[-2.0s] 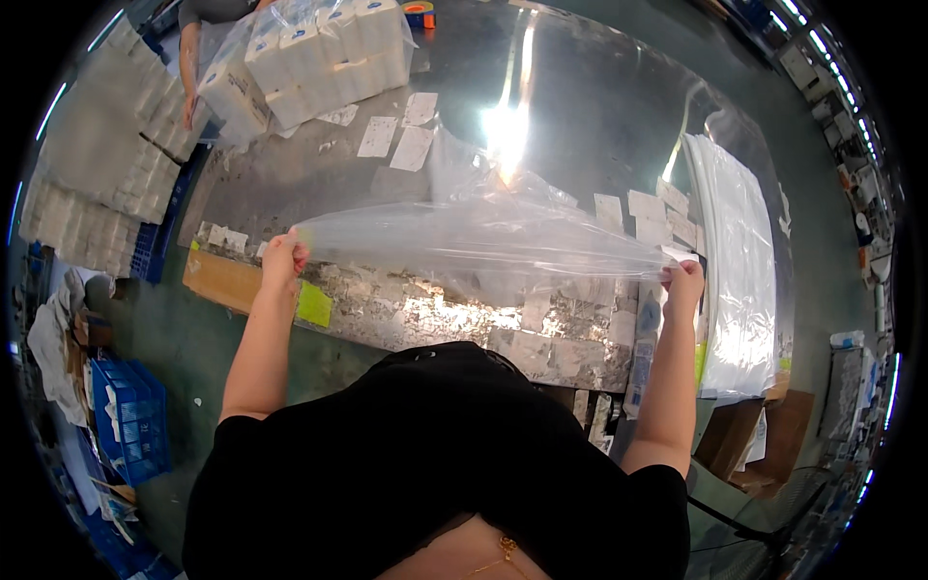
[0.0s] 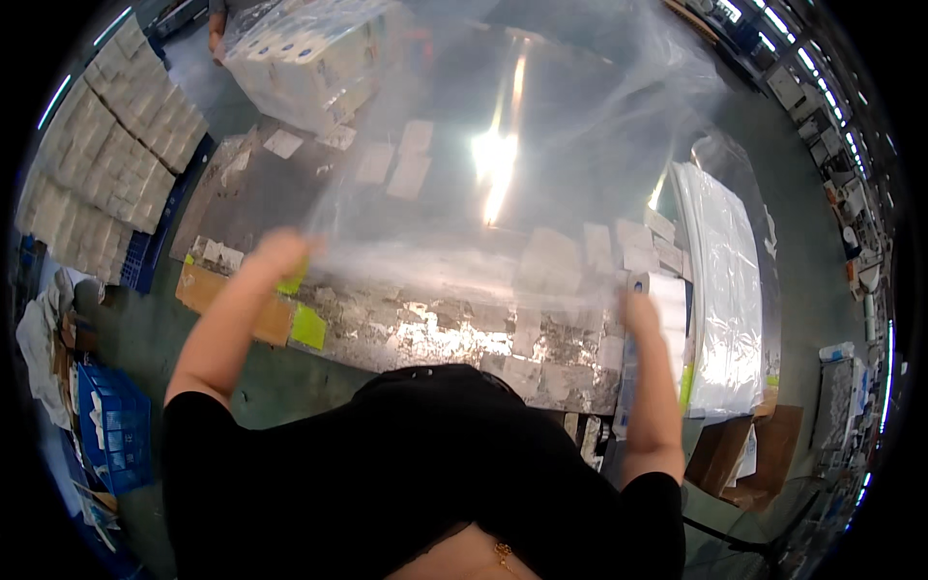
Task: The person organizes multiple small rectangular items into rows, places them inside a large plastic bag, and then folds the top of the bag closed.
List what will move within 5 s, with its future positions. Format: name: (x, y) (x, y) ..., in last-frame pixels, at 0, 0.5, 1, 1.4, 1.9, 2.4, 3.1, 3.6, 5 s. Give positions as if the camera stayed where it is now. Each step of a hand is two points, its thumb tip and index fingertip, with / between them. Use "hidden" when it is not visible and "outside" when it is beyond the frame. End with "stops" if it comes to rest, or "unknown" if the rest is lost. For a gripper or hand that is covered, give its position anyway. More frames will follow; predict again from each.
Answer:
large clear plastic bag: (500, 152) (480, 222) (483, 238) (479, 221) (464, 216) (475, 221) (497, 210) (480, 242) (528, 263)
white and blue toilet paper pack: (663, 341) (663, 341) (653, 356) (638, 300) (622, 302) (580, 359) (568, 409) (490, 335) (530, 137)
white and blue toilet paper pack: hidden hidden (652, 391) (652, 391) (652, 391) (652, 391) (652, 391) (652, 391) (639, 347)
left hand: (293, 244)/(301, 235) (359, 294)/(358, 289) (388, 310)/(382, 308) (396, 302)/(393, 299) (397, 303)/(395, 300) (395, 295)/(392, 292) (423, 275)/(430, 264) (395, 346)/(436, 356) (432, 306)/(441, 314)
right hand: (641, 300)/(640, 292) (600, 324)/(607, 304) (648, 433)/(655, 427) (602, 353)/(602, 356) (569, 359)/(571, 356) (530, 430)/(527, 431) (578, 443)/(563, 425) (514, 340)/(498, 320) (630, 423)/(636, 415)

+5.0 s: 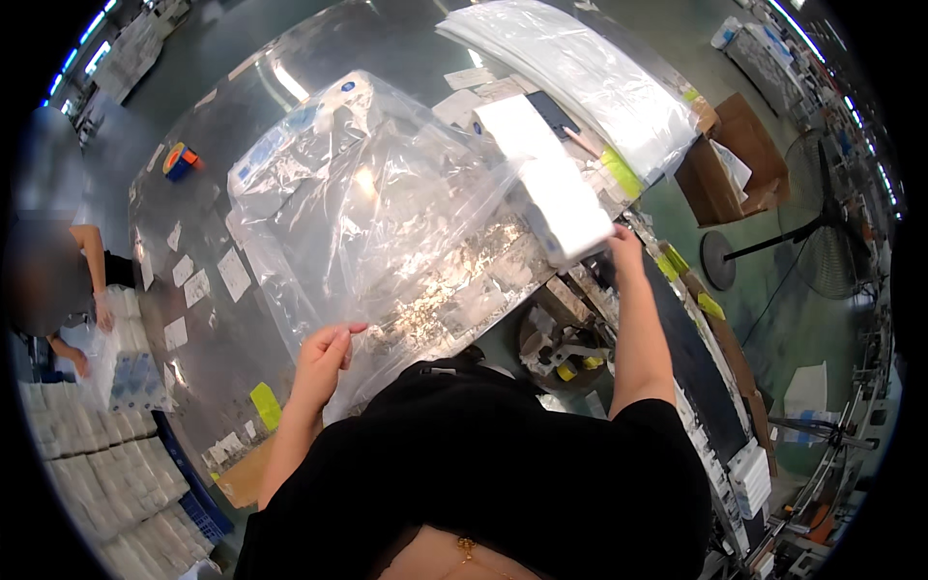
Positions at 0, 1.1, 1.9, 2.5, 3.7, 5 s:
large clear plastic bag: (374, 225) (356, 223) (314, 227) (355, 224) (373, 237) (304, 233)
white and blue toilet paper pack: (544, 178) (549, 299) (378, 175) (316, 152) stops
white and blue toilet paper pack: (750, 480) (750, 480) (750, 480) (750, 480) (557, 176) (483, 351)
left hand: (345, 333)/(360, 329) (370, 335)/(376, 321) (374, 373)/(401, 352) (387, 348)/(402, 338) (373, 341)/(388, 335) (353, 309)/(375, 297)
right hand: (606, 237)/(606, 226) (592, 323)/(564, 315) (367, 226)/(365, 205) (446, 335)/(431, 318) (602, 237)/(620, 225) (560, 350)/(529, 349)

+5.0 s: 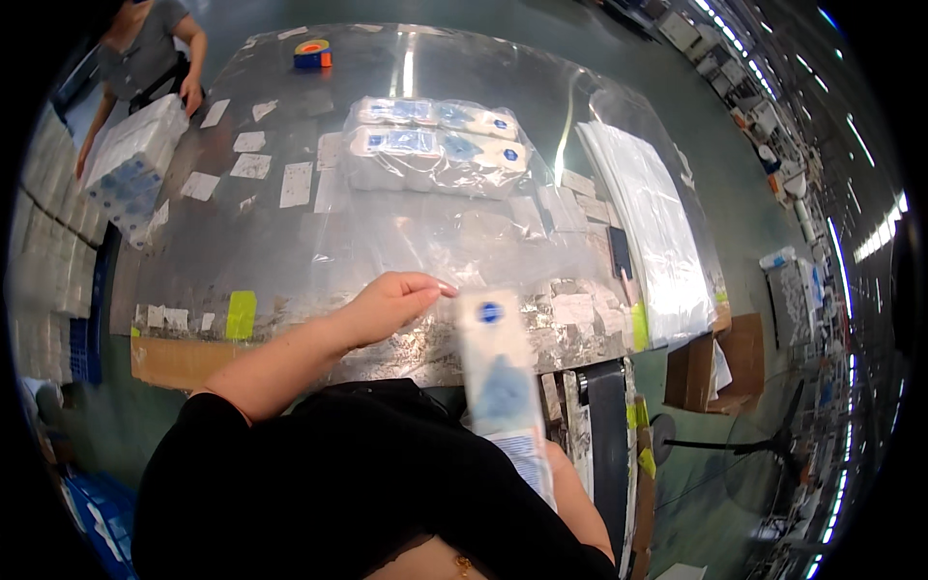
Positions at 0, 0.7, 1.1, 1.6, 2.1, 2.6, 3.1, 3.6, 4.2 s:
large clear plastic bag: (438, 210) (434, 223) (423, 216) stops
white and blue toilet paper pack: (503, 391) (444, 194) (432, 190) stops
left hand: (433, 295)/(453, 298) (428, 364)/(448, 364) (385, 337)/(394, 339) stops
right hand: (538, 427)/(510, 414) (441, 268)/(449, 247) (462, 332)/(473, 305) (462, 339)/(469, 316) stops

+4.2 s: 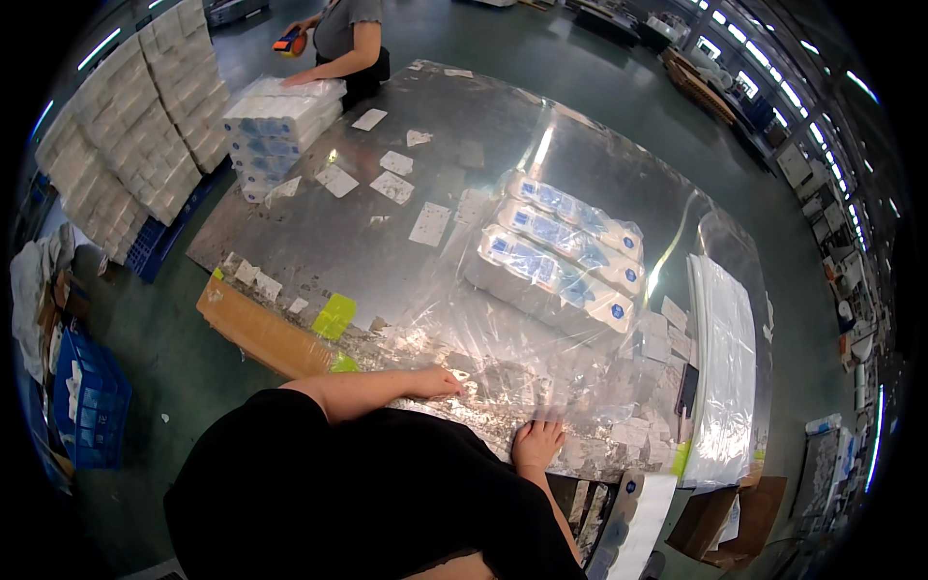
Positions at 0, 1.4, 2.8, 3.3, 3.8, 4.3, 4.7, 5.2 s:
large clear plastic bag: (531, 302) (536, 335) (537, 329) (564, 330) (589, 340) (564, 340) (545, 307) (538, 304)
white and blue toilet paper pack: (632, 529) (632, 529) (609, 478) (639, 515) (572, 467) (548, 321) stops
left hand: (458, 393)/(459, 396) (448, 387)/(451, 395) (454, 383)/(455, 391) (501, 361)/(504, 367) (516, 392)/(530, 396) (494, 448)/(501, 453) (464, 377)/(467, 387) (443, 375)/(447, 383)
right hand: (528, 426)/(544, 408) (597, 461)/(591, 457) (565, 479)/(568, 470) (608, 533)/(588, 512) (572, 476)/(540, 458) (542, 378)/(558, 363) (527, 434)/(541, 419) (527, 439)/(539, 422)

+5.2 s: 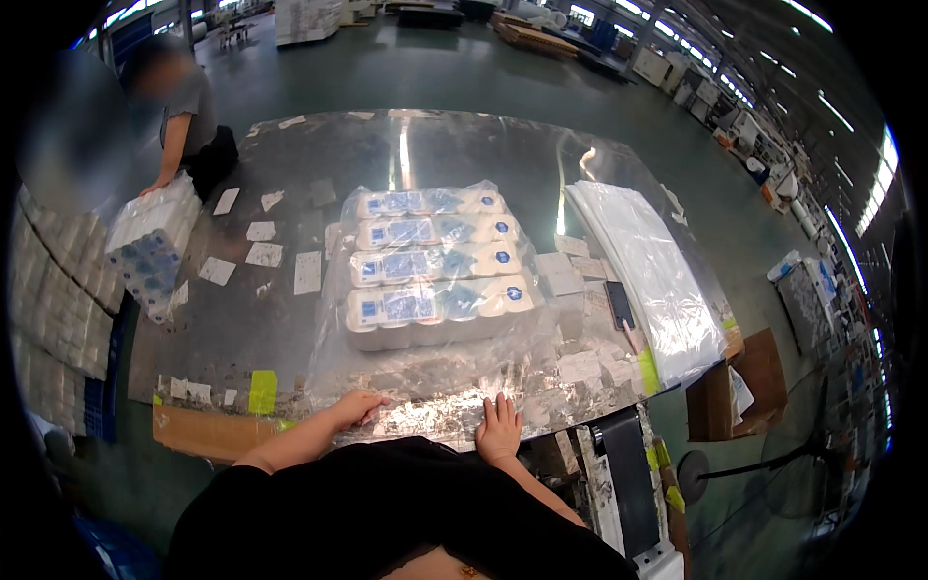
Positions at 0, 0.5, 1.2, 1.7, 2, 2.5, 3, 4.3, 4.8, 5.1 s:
large clear plastic bag: (432, 297) (433, 300) (434, 299) (435, 297) (433, 298) (436, 315) (426, 313) (447, 287) (446, 314) (450, 310)
white and blue toilet paper pack: (664, 568) (664, 568) (664, 568) (664, 568) (623, 398) (604, 345) (594, 344) (491, 464) (505, 385) (471, 346)
left hand: (379, 400)/(388, 406) (379, 400)/(387, 407) (379, 400)/(388, 407) (379, 401)/(387, 407) (378, 402)/(386, 407) (372, 400)/(379, 406) (371, 397)/(377, 404) (447, 372)/(451, 378) (415, 441)/(424, 446) (446, 454)/(447, 456)
right hand: (485, 421)/(488, 401) (485, 423)/(488, 401) (486, 423)/(488, 401) (492, 420)/(493, 403) (626, 423)/(635, 417) (614, 414)/(626, 407) (558, 415)/(557, 419) (527, 481)/(501, 478) (493, 401)/(474, 394) (469, 380)/(470, 374)

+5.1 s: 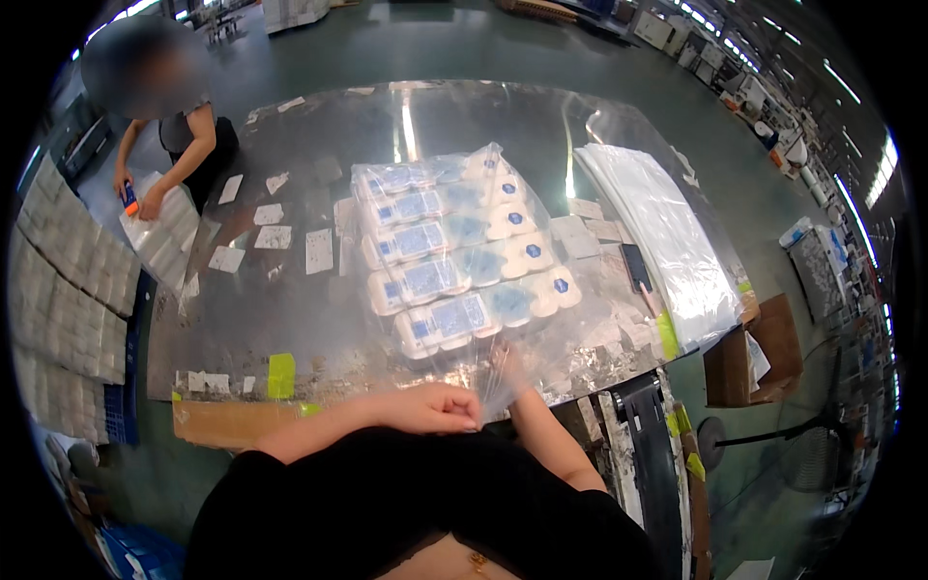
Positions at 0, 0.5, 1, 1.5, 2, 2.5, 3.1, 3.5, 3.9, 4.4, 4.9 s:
left hand: (469, 426)/(470, 428) (459, 354)/(469, 319) (455, 336)/(458, 290) unknown
right hand: (487, 349)/(488, 342) (502, 375)/(511, 356) (498, 383)/(505, 360) unknown

